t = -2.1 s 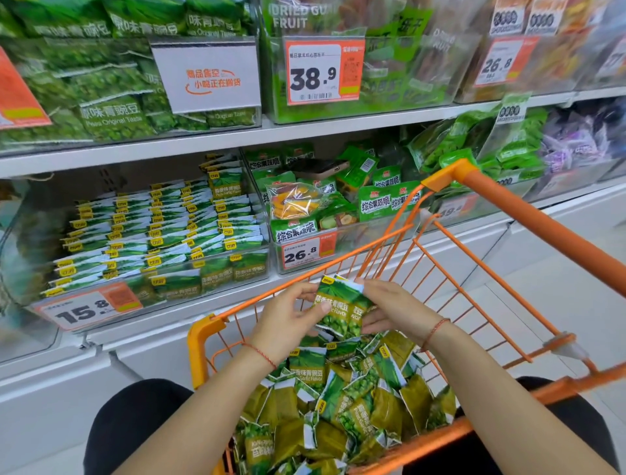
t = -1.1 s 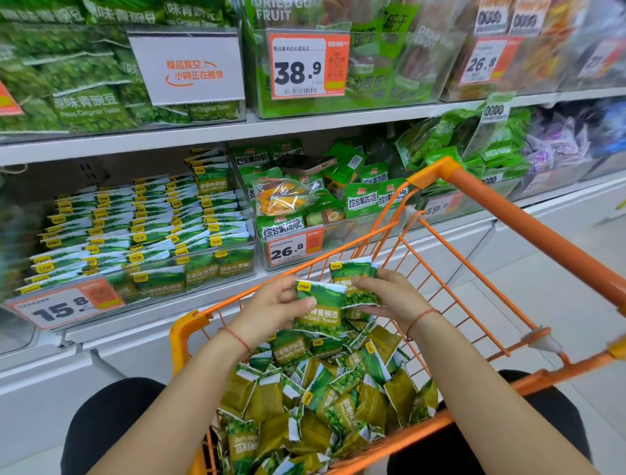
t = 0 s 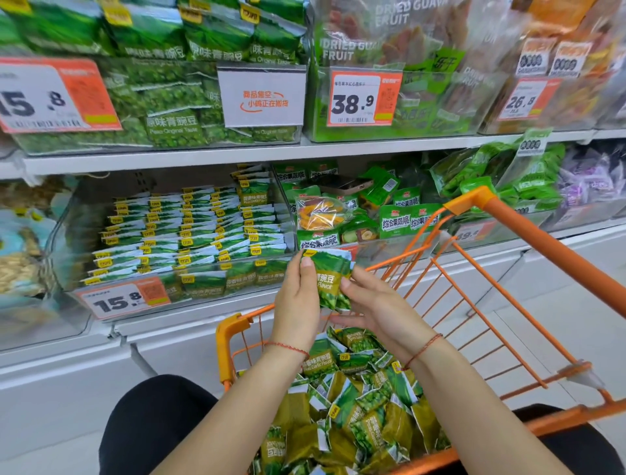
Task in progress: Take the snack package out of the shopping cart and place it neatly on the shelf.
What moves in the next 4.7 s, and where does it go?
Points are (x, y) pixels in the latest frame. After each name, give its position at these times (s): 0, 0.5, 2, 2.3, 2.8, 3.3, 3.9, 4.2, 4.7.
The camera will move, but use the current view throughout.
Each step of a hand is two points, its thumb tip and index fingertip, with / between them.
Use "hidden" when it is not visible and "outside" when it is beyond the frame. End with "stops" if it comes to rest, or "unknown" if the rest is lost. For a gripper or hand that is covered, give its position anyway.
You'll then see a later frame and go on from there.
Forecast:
stack of green pea snack packets: (328, 279) (297, 277) (301, 258) (293, 260) (238, 207) (257, 193) (259, 200) (259, 208) (261, 209)
left hand: (303, 252)/(299, 238) (272, 250)/(281, 253) (277, 247)/(292, 252) (306, 267)/(287, 258) (251, 206)/(223, 200) (267, 200)/(236, 184) (259, 197)/(250, 178) (262, 206)/(251, 185) (308, 248)/(320, 245)
right hand: (335, 279)/(333, 270) (306, 277)/(301, 271) (292, 270)/(311, 248) (287, 254)/(308, 233) (283, 213)/(290, 192) (287, 221)/(284, 198) (289, 221)/(285, 199) (286, 223)/(284, 200) (354, 279)/(346, 276)

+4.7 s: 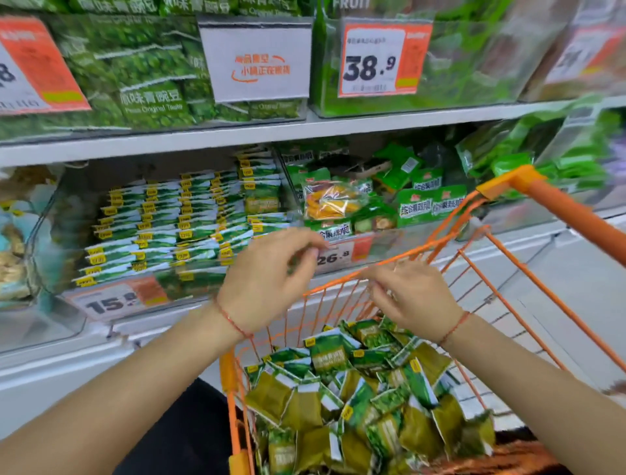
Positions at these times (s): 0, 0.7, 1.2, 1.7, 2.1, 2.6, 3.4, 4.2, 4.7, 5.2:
stack of green pea snack packets: hidden hidden (360, 325) (364, 322) (369, 337) (361, 332) (372, 337) (333, 271) (248, 228) (268, 202)
left hand: (317, 246)/(330, 241) (328, 359)/(327, 342) (353, 307)/(357, 305) (360, 325)/(355, 309) (372, 328)/(362, 311) (361, 323)/(343, 303) (377, 336)/(369, 304) (336, 257)/(333, 261) (252, 218)/(233, 221) (275, 200)/(249, 194)
right hand: (370, 277)/(360, 273) (410, 317)/(402, 291) (391, 299)/(401, 278) (384, 314)/(386, 303) (389, 296)/(374, 312) (405, 362)/(408, 348) (383, 311)/(385, 321) (335, 294)/(328, 274) (285, 216)/(296, 185) (295, 229)/(305, 195)

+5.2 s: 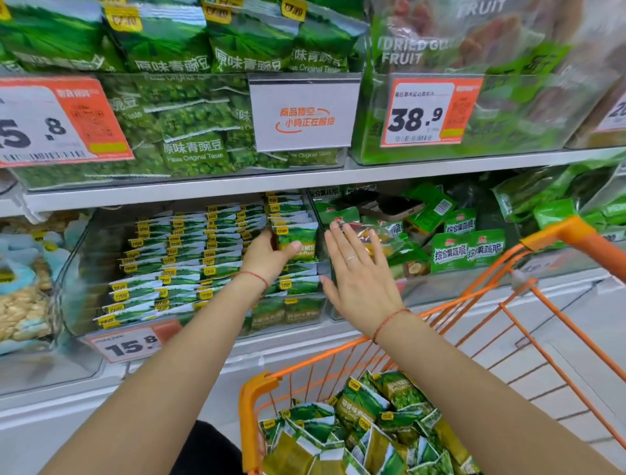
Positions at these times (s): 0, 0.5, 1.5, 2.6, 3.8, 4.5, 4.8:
stack of green pea snack packets: hidden hidden hidden (397, 362) (455, 357) (464, 345) (433, 354)
left hand: (303, 240)/(275, 231) (300, 245)/(299, 214) (370, 466)/(360, 444) (393, 366)/(393, 345) (385, 405)/(383, 384) (412, 357)/(416, 363) (420, 323)/(416, 320)
right hand: (324, 273)/(335, 236) (326, 273)/(334, 234) (470, 415)/(447, 400) (427, 361)/(423, 356) (460, 349)/(453, 346) (470, 341)/(484, 320) (451, 359)/(435, 327)

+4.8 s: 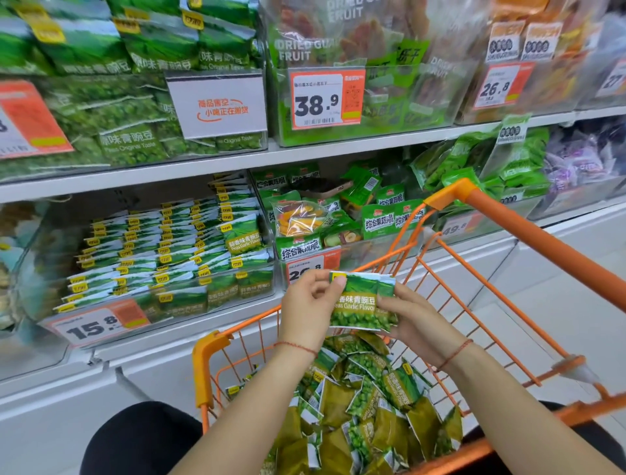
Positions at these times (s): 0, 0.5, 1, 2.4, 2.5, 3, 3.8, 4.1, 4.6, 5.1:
stack of green pea snack packets: (361, 302) (321, 291) (247, 276) (248, 241) (248, 242) (249, 250) (244, 250) (244, 250) (244, 250) hidden
green pea snack packet: hidden hidden hidden hidden hidden hidden hidden (341, 335) (304, 298) (251, 252)
left hand: (342, 273)/(337, 270) (311, 267)/(287, 243) (247, 288)/(244, 271) (248, 239)/(225, 231) (247, 238)/(226, 234) (245, 240)/(211, 215) (306, 352)/(309, 344) (326, 305)/(330, 320) (294, 299)/(292, 290) (247, 252)/(244, 237)
right hand: (365, 296)/(364, 281) (312, 302)/(315, 286) (244, 280)/(275, 282) (245, 260)/(237, 241) (246, 260)/(237, 237) (326, 257)/(314, 255) (371, 397)/(361, 376) (346, 325)/(353, 320) (293, 316)/(291, 298) (284, 280)/(278, 274)

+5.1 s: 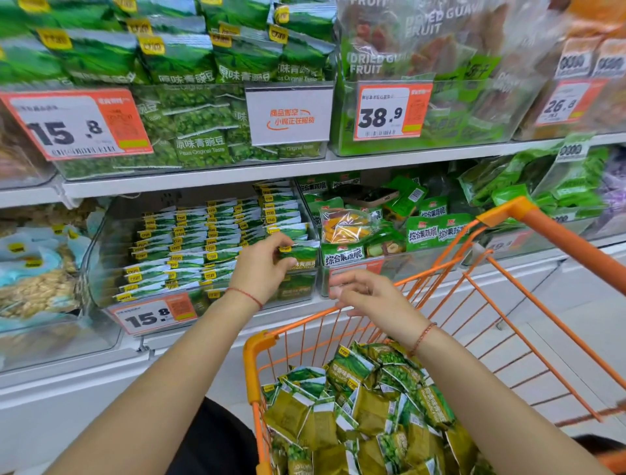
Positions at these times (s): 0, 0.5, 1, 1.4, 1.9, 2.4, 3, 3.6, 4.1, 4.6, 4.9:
stack of green pea snack packets: hidden hidden hidden hidden hidden hidden (367, 356) (363, 336) (360, 347) (362, 355) (389, 356)
left hand: (294, 256)/(291, 242) (295, 259)/(289, 245) (289, 248)/(269, 256) (293, 243)/(269, 271) (322, 264)/(313, 275) (335, 372)/(331, 380) (365, 342)/(361, 345) (375, 344)/(344, 321) (359, 338)/(333, 326) (361, 345)/(340, 334) (369, 347)/(355, 327)
right hand: (333, 288)/(328, 281) (317, 272)/(307, 265) (285, 273)/(290, 254) (303, 267)/(304, 266) (365, 292)/(361, 292) (391, 360)/(383, 336) (403, 344)/(406, 328) (397, 350)/(367, 321) (411, 355)/(425, 340) (418, 339)/(418, 344) (414, 349)/(423, 355)

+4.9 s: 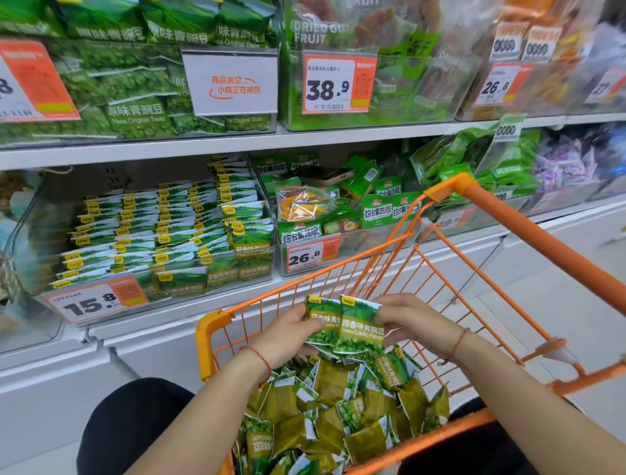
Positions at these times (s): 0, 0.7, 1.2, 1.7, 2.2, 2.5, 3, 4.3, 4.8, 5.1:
stack of green pea snack packets: (344, 326) (331, 306) (285, 260) (214, 247) (179, 204) (189, 175) (201, 176) stops
left hand: (325, 318)/(313, 302) (340, 294)/(326, 269) (283, 242)/(253, 217) (225, 256)/(220, 240) (196, 205)/(172, 200) (206, 176)/(179, 176) (212, 179)/(182, 168) (239, 225)/(248, 218) (249, 396)/(248, 382) (294, 380)/(285, 360)
right hand: (366, 317)/(374, 322) (332, 267)/(337, 270) (282, 236)/(295, 244) (211, 242)/(221, 235) (243, 195)/(253, 165) (236, 198)/(245, 182) (241, 198)/(244, 186) (271, 225)/(265, 224) (327, 367)/(323, 344) (331, 391)/(325, 357)

